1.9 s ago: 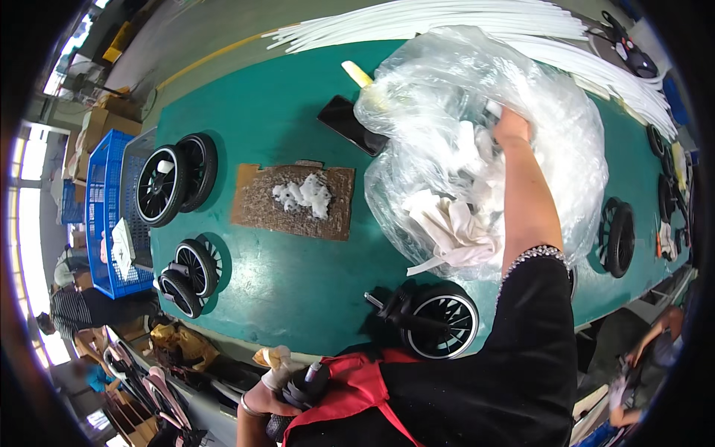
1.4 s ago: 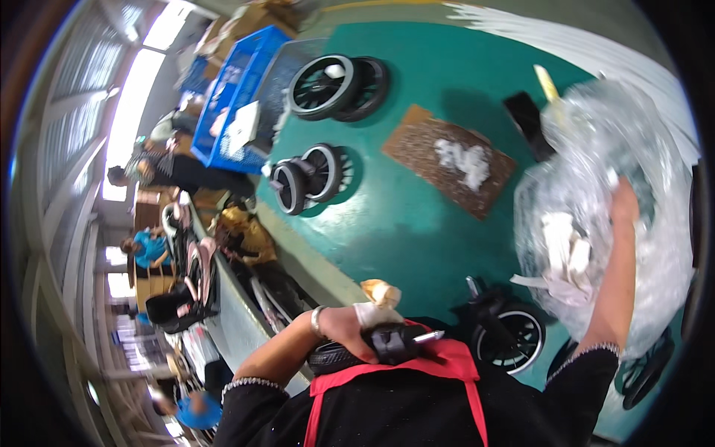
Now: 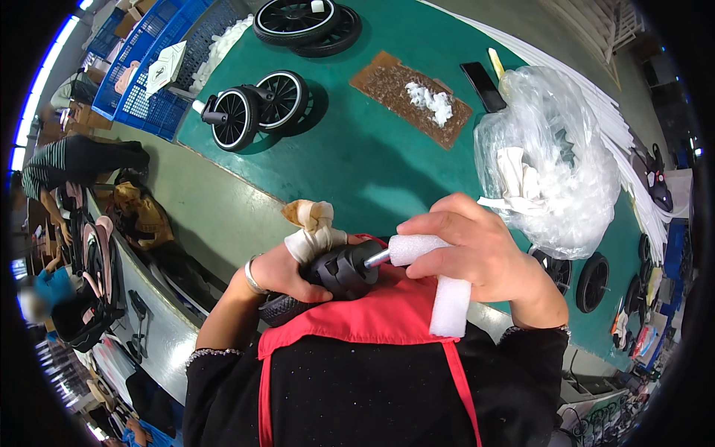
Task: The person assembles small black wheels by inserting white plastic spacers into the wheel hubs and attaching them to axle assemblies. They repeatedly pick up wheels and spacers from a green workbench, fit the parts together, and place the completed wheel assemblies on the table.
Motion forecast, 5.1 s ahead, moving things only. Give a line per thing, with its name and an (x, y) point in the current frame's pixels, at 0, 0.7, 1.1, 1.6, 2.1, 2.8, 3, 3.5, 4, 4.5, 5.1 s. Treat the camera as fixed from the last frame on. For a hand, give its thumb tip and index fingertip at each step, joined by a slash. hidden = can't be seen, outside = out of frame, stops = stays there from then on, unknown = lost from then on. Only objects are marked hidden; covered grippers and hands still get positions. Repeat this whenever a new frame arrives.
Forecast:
small black caster wheel with fork: (313, 288) (325, 270) (343, 217) (356, 197) (356, 197) (356, 197) (356, 197) (356, 197) (356, 197) (356, 197) (346, 194)
small black caster wheel with fork: (488, 247) (488, 247) (488, 247) (488, 247) (485, 249) (480, 248) (474, 244) (459, 250) (460, 263) (485, 250) (470, 216)
white foam spacer sleeve: (416, 249) (407, 248) (393, 173) (400, 156) (400, 156) (400, 156) (400, 156) (400, 156) (400, 156) (400, 156) (389, 158)
white foam spacer sleeve: (450, 306) (427, 275) (483, 272) (427, 229) (415, 190) (420, 191) (431, 194) (418, 218) (404, 243) (419, 239) (418, 174)
left hand: (328, 297)/(362, 243) (346, 277)/(373, 233) (365, 203)/(350, 172) (434, 231)/(427, 219) (421, 178)/(415, 183) (443, 193)/(440, 183) (457, 199)/(452, 188) (440, 234)/(440, 217) (417, 245)/(418, 230) (388, 235)/(382, 216) (362, 215)/(348, 183)
right hand: (429, 285)/(420, 269) (404, 270)/(402, 246) (470, 268)/(480, 262) (431, 252)/(456, 224) (455, 249)/(478, 226) (454, 261)/(471, 232) (456, 264)/(471, 235) (447, 267)/(455, 238) (443, 281)/(446, 250) (456, 260)/(462, 226) (451, 235)/(463, 213)

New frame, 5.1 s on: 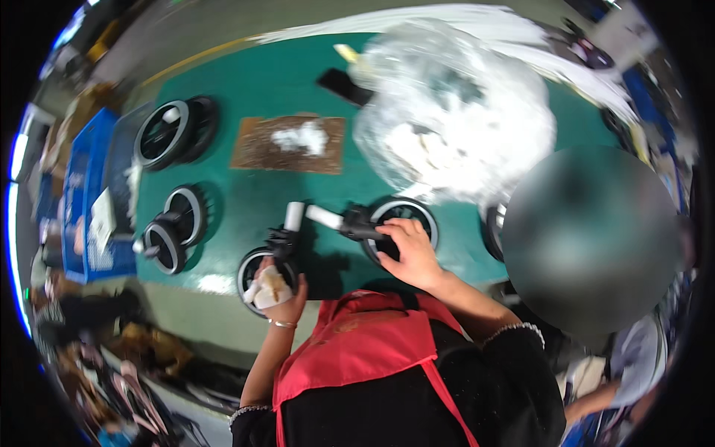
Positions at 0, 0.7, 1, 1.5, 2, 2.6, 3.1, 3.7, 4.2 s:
small black caster wheel with fork: (268, 272) (282, 260) stops
large black spoked wheel: (495, 231) (530, 227) (528, 229) (569, 197) (463, 117) (275, 102) (267, 112) (270, 238) (260, 294)
large black spoked wheel: (577, 199) (577, 199) (577, 199) (577, 199) (577, 199) (577, 199) (577, 199) (571, 200) (592, 198)
white foam spacer sleeve: (294, 216) (287, 207) (311, 202) stops
left hand: (300, 276)/(272, 257) (280, 259)/(256, 243) (413, 219)/(413, 192) (530, 226)/(517, 195) (415, 194)/(348, 129) (279, 139)/(266, 116) (256, 133)/(235, 120) (202, 295)/(189, 276) (219, 332)/(208, 319)
right hand: (384, 255)/(383, 230) (538, 225)/(542, 221) (530, 236)/(530, 231) (564, 223)/(551, 207) (527, 200)/(521, 190) (513, 232)/(509, 222) (548, 223)/(544, 217) (575, 218)/(569, 228) (607, 197)/(605, 194)

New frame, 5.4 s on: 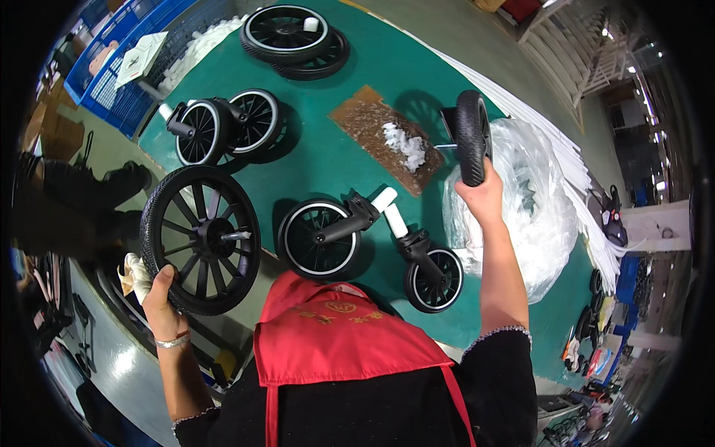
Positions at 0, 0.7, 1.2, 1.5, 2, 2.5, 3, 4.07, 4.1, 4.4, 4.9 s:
large black spoked wheel: (202, 239) (476, 296) (474, 318) (475, 306) stops
large black spoked wheel: (471, 137) (519, 333) (512, 315) (531, 317) stops
white foam spacer sleeve: hidden hidden hidden hidden hidden hidden hidden (613, 251) (618, 245) (602, 227) (569, 223)
white cloth rag: hidden hidden hidden hidden (507, 225) (507, 219) (504, 223) (575, 245) (578, 241) (558, 245) (540, 246)
left hand: (166, 267)/(147, 241) (454, 276)/(450, 275) (458, 298)/(452, 296) (448, 308)/(443, 298) (413, 301)/(410, 293) (422, 305)/(417, 297) (419, 311)/(416, 306) (453, 316)/(453, 301) (449, 316)/(449, 301) (427, 317)/(429, 306) (476, 292)/(471, 274)
right hand: (462, 180)/(470, 167) (527, 361)/(529, 358) (514, 341)/(508, 342) (545, 270)/(552, 261) (523, 256)/(530, 245) (505, 249)/(498, 238) (504, 246)/(502, 235) (601, 238)/(613, 239) (616, 230)/(625, 235) (604, 214)/(605, 221) (586, 223)/(575, 212)

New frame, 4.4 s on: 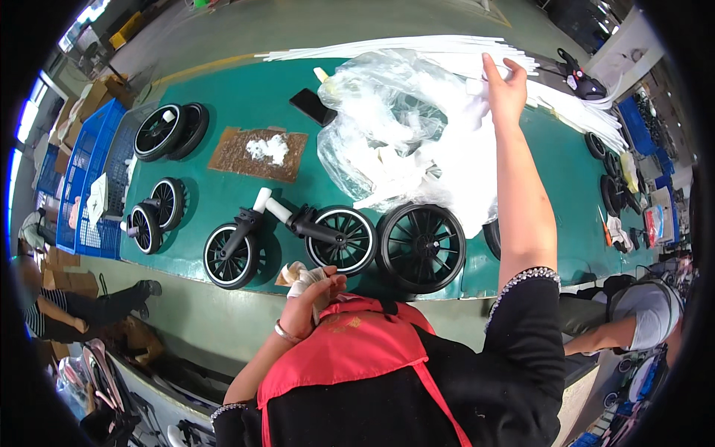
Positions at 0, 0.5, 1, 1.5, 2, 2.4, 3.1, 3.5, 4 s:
white foam spacer sleeve: (502, 72) (458, 96) (373, 151) (295, 255) (298, 259) (328, 251) (323, 271) (337, 284) (342, 300)
white foam spacer sleeve: hidden hidden hidden hidden (432, 152) (428, 154) (457, 198) (442, 246) hidden
white cloth rag: (469, 129) (436, 145) (394, 150) (418, 147) (419, 111) stops
left hand: (327, 281)/(334, 270) (353, 233)/(353, 219) (350, 163)/(353, 168) (279, 261)/(292, 262) (283, 265)/(293, 265) (310, 258)/(318, 258) (306, 274)/(312, 268) (322, 286)/(325, 279) (332, 301)/(333, 288)
right hand: (483, 56)/(505, 63) (466, 80)/(455, 82) (406, 117)/(410, 105) (441, 182)/(441, 176) (445, 171)/(457, 158) (431, 186)/(427, 167) (449, 203)/(453, 190) (439, 253)/(441, 242) (414, 260)/(412, 235)

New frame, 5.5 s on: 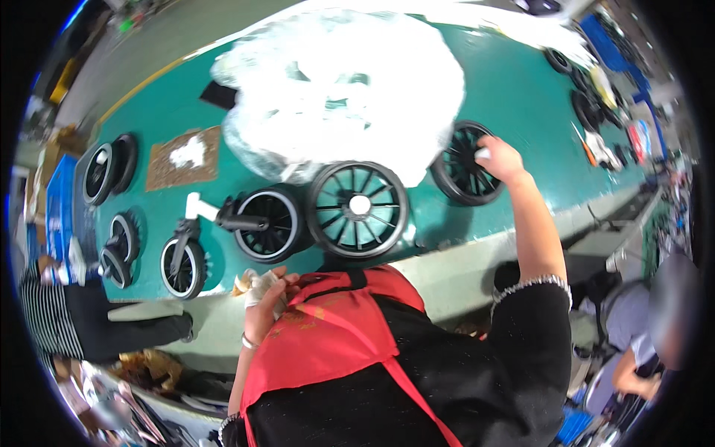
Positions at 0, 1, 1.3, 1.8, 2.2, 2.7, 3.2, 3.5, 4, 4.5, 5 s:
small black caster wheel with fork: (182, 263) (182, 263) (182, 263) (182, 263) (182, 263) (193, 268) (209, 271) (210, 264) (205, 273) (188, 307) (188, 307)
small black caster wheel with fork: (264, 223) (264, 223) (264, 223) (264, 223) (264, 223) (264, 223) (254, 227) (255, 235) stops
white foam spacer sleeve: (192, 206) (192, 206) (192, 206) (192, 206) (192, 206) (171, 221) (166, 225) (168, 226) (174, 237) stops
left hand: (281, 284)/(283, 269) (364, 318)/(353, 286) (248, 335)/(249, 321) (240, 379)/(241, 366) (249, 409)/(247, 397) (238, 397)/(240, 386) (205, 316)/(204, 312) (211, 286)/(195, 277) (226, 275)/(213, 265) (260, 357)/(261, 360) (295, 441)/outside
right hand: (480, 160)/(483, 145) (432, 152)/(430, 142) (335, 160)/(328, 151) (216, 277)/(207, 276) (214, 288)/(190, 278) (219, 293)/(201, 301) (258, 234)/(245, 218) (286, 271)/(278, 254) (272, 271)/(264, 265) (184, 286)/(179, 289) (201, 370)/(199, 376)

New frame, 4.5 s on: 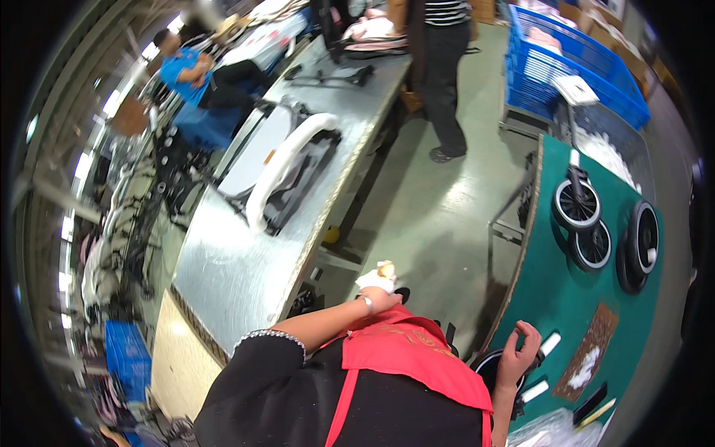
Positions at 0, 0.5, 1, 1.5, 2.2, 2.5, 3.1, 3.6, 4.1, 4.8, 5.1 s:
small black caster wheel with fork: (496, 369) (496, 369) (496, 369) (496, 369) (505, 375) (509, 356) (563, 188) (576, 171) stops
small black caster wheel with fork: (514, 408) (514, 408) (514, 408) (514, 408) (479, 421) (486, 405) (563, 241) (570, 233) (570, 233) (570, 233) hidden
stacked pair of large black wheels: (638, 246) (638, 246) (638, 246) (638, 246) (638, 246) (638, 246) (638, 246) (634, 242) (633, 247) (437, 86) (385, 121)
white foam spacer sleeve: (550, 343) (550, 343) (550, 343) (550, 343) (548, 342) (551, 339) (593, 204) (604, 176) stops
white foam spacer sleeve: (534, 391) (534, 391) (534, 391) (534, 391) (529, 390) (534, 374) (591, 217) (594, 211) (596, 206) (596, 206) hidden
left hand: (398, 300)/(393, 288) (284, 242)/(253, 238) (300, 219)/(291, 231) (343, 191)/(333, 202) (491, 356)/(516, 331) (500, 328)/(519, 306) (542, 171)/(540, 154) (625, 217)/(613, 219) (622, 234)/(617, 242) (412, 102)/(408, 104) (304, 139)/(283, 138)
right hand: (517, 333)/(520, 327) (435, 274)/(431, 268) (425, 291)/(422, 286) (453, 327)/(452, 321) (488, 427)/(501, 426) (496, 407)/(505, 406) (570, 247)/(578, 249) (614, 292)/(608, 309) (626, 302)/(625, 295) (480, 128)/(475, 122) (422, 130)/(413, 131)

